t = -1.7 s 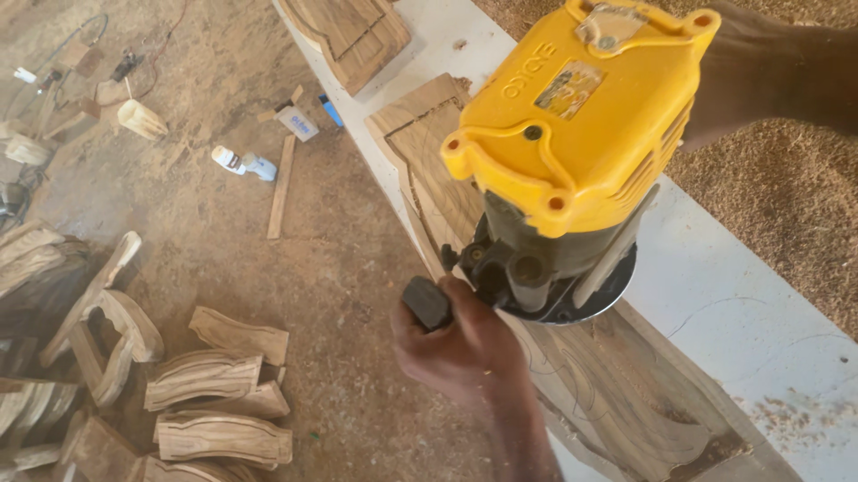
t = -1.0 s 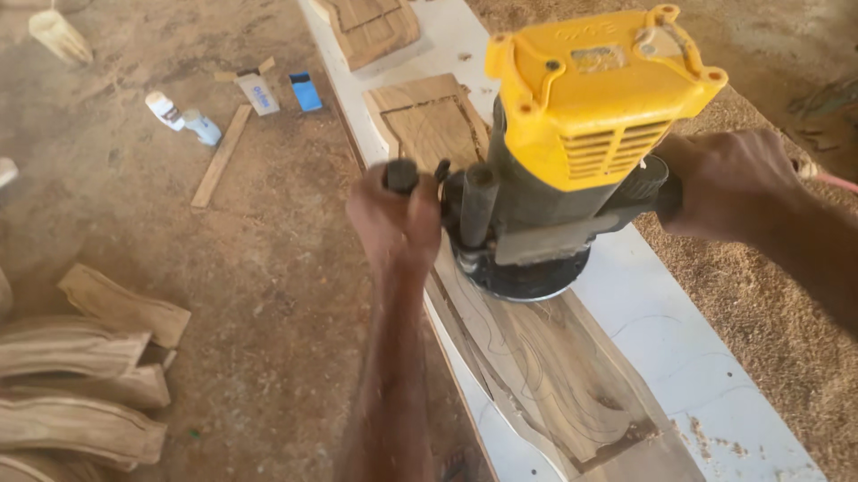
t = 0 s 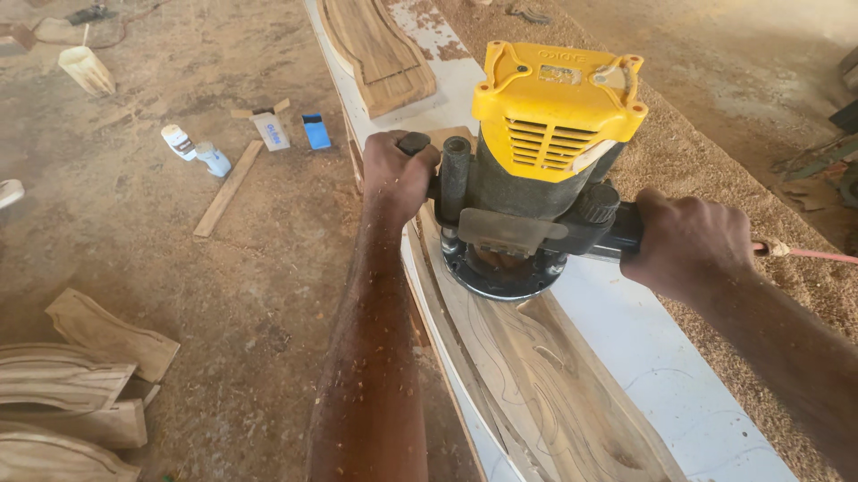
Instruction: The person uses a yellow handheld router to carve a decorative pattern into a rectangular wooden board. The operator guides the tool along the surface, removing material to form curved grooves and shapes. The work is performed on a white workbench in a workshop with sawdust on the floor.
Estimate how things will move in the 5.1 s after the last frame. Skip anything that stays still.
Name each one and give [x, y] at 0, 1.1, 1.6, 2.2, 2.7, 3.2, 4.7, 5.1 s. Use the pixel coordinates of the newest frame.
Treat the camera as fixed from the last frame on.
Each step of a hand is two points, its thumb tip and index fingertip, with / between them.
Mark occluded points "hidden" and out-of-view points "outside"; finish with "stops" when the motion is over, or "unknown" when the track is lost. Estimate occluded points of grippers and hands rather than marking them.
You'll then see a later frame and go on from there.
yellow and black handheld router: [532, 171] [518, 167] [516, 161] [507, 155] [496, 160] [484, 167] [501, 175] [502, 185]
left hand: [432, 152]/[432, 162] [416, 147]/[411, 151] [412, 148]/[406, 147] [401, 150]/[393, 161] [392, 159]/[387, 171] [391, 157]/[387, 167] [405, 146]/[404, 139] [405, 161]/[402, 162]
right hand: [629, 239]/[648, 230] [619, 231]/[634, 220] [614, 222]/[629, 214] [611, 214]/[613, 200] [601, 210]/[598, 191] [599, 221]/[597, 199] [614, 248]/[629, 236] [621, 252]/[628, 237]

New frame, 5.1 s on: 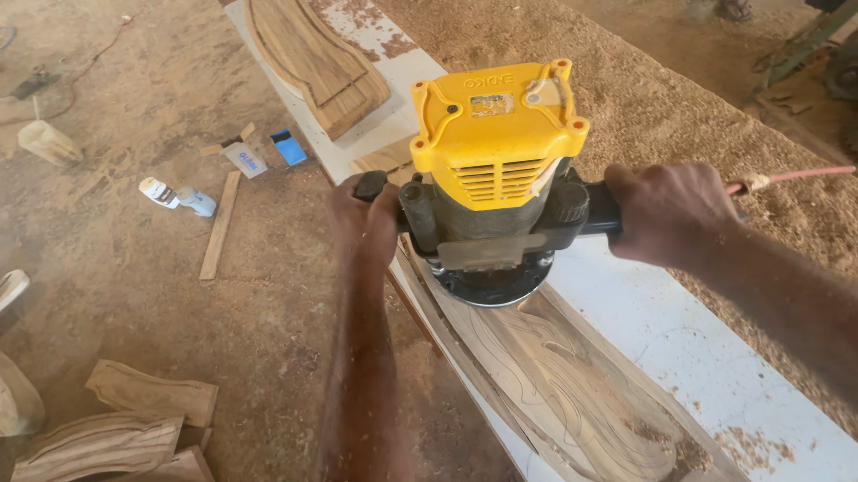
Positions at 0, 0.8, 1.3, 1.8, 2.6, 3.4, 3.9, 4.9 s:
yellow and black handheld router: [493, 187] [482, 166] [434, 165] [446, 167] [459, 164] [463, 180] [484, 191] [453, 163]
left hand: [392, 189]/[389, 188] [382, 172]/[376, 175] [346, 172]/[346, 178] [334, 176]/[332, 181] [355, 171]/[351, 169] [365, 191]/[361, 191] [377, 202]/[371, 204] [361, 175]/[355, 172]
right hand: [624, 224]/[629, 208] [591, 196]/[591, 180] [551, 194]/[548, 175] [563, 195]/[566, 183] [565, 188]/[568, 176] [572, 194]/[575, 181] [588, 201]/[595, 191] [564, 184]/[564, 168]

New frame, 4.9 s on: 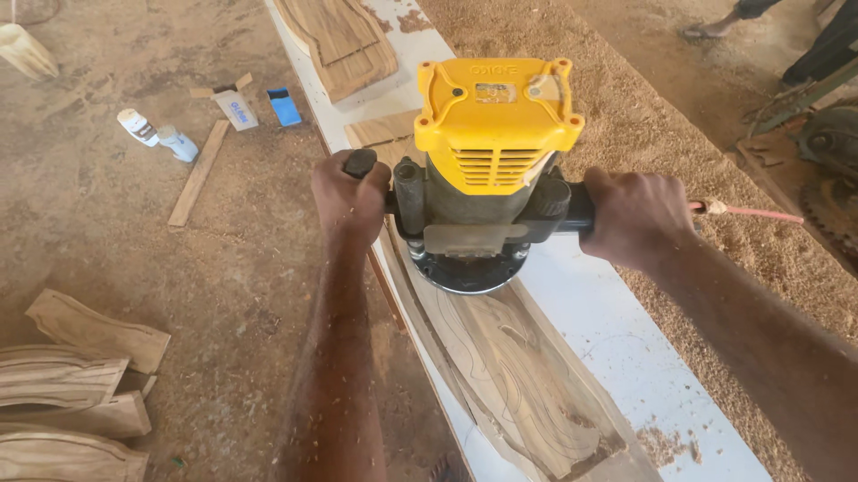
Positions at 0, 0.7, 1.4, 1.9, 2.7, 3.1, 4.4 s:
yellow and black handheld router: [483, 177] [502, 222] [483, 177] [498, 162] [493, 150] [498, 141] [499, 154]
left hand: [380, 172]/[372, 166] [394, 224]/[392, 233] [380, 173]/[374, 171] [389, 153]/[385, 154] [384, 146]/[381, 158] [382, 143]/[378, 149] [384, 136]/[380, 139]
right hand: [595, 221]/[599, 204] [623, 251]/[620, 237] [598, 229]/[598, 212] [601, 220]/[604, 208] [592, 201]/[598, 190] [593, 183]/[598, 168] [593, 202]/[602, 192]

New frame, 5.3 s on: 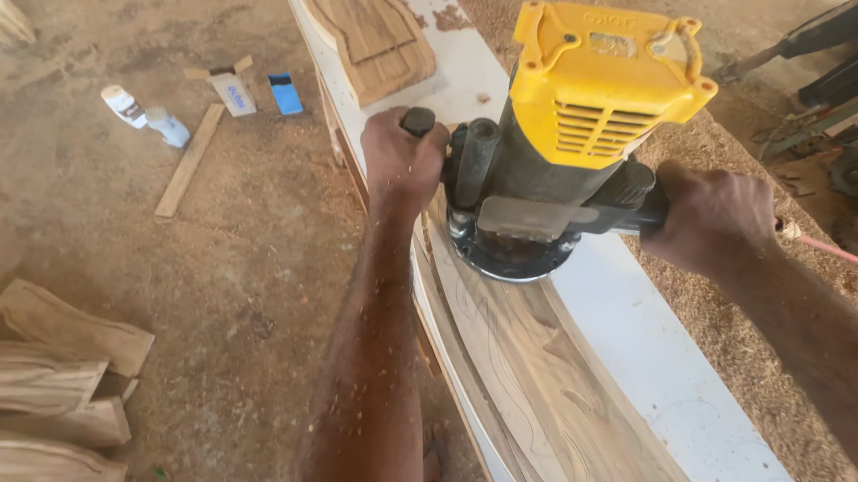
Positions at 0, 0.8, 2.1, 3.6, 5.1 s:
yellow and black handheld router: [560, 147] [546, 140] [556, 163] [586, 200] [584, 178]
left hand: [436, 133]/[428, 136] [416, 127]/[408, 126] [434, 132]/[427, 135] [467, 134]/[466, 141] [448, 137]/[448, 144]
right hand: [656, 212]/[668, 206] [636, 191]/[648, 184] [654, 230]/[668, 226] [672, 319]/[698, 319] [681, 250]/[697, 256]

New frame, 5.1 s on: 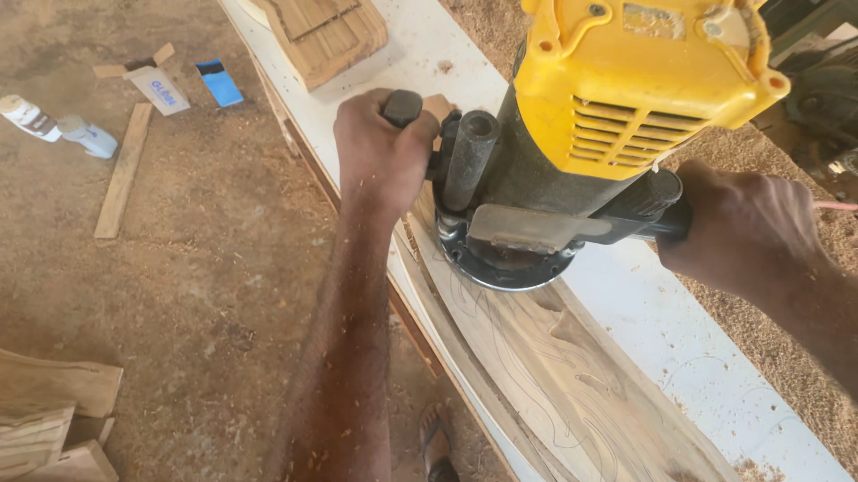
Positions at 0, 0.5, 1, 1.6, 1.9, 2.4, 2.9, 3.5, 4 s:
yellow and black handheld router: [576, 145] [584, 127] [561, 105] [531, 113] [540, 110] [550, 109] [559, 115] [571, 130] [588, 140]
left hand: [425, 118]/[425, 126] [417, 124]/[414, 133] [395, 116]/[389, 119] [378, 124]/[372, 130] [382, 119]/[379, 128] [393, 115]/[389, 126] [403, 114]/[396, 118] [419, 117]/[415, 123] [425, 112]/[422, 122]
right hand: [676, 206]/[693, 210] [671, 191]/[683, 169] [652, 149]/[661, 133] [630, 142]/[632, 130] [641, 149]/[643, 132] [650, 166]/[650, 142] [661, 173]/[663, 162] [664, 191]/[684, 193] [680, 210]/[698, 212]

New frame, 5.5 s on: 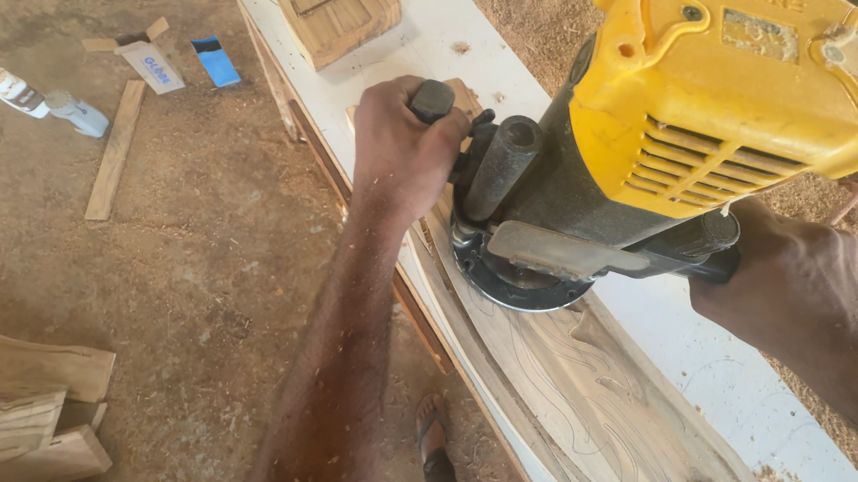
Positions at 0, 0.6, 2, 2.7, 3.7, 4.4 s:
yellow and black handheld router: [623, 161] [601, 162] [520, 151] [566, 181] [622, 186] [600, 154]
left hand: [452, 119]/[445, 136] [430, 127]/[426, 138] [392, 140]/[383, 157] [427, 160]/[416, 181] [466, 158]/[455, 158] [460, 119]/[458, 119]
right hand: [701, 259]/[729, 235] [700, 232]/[720, 239] [654, 210]/[662, 199] [699, 238]/[699, 230] [726, 239]/[737, 241] [708, 219]/[715, 218]

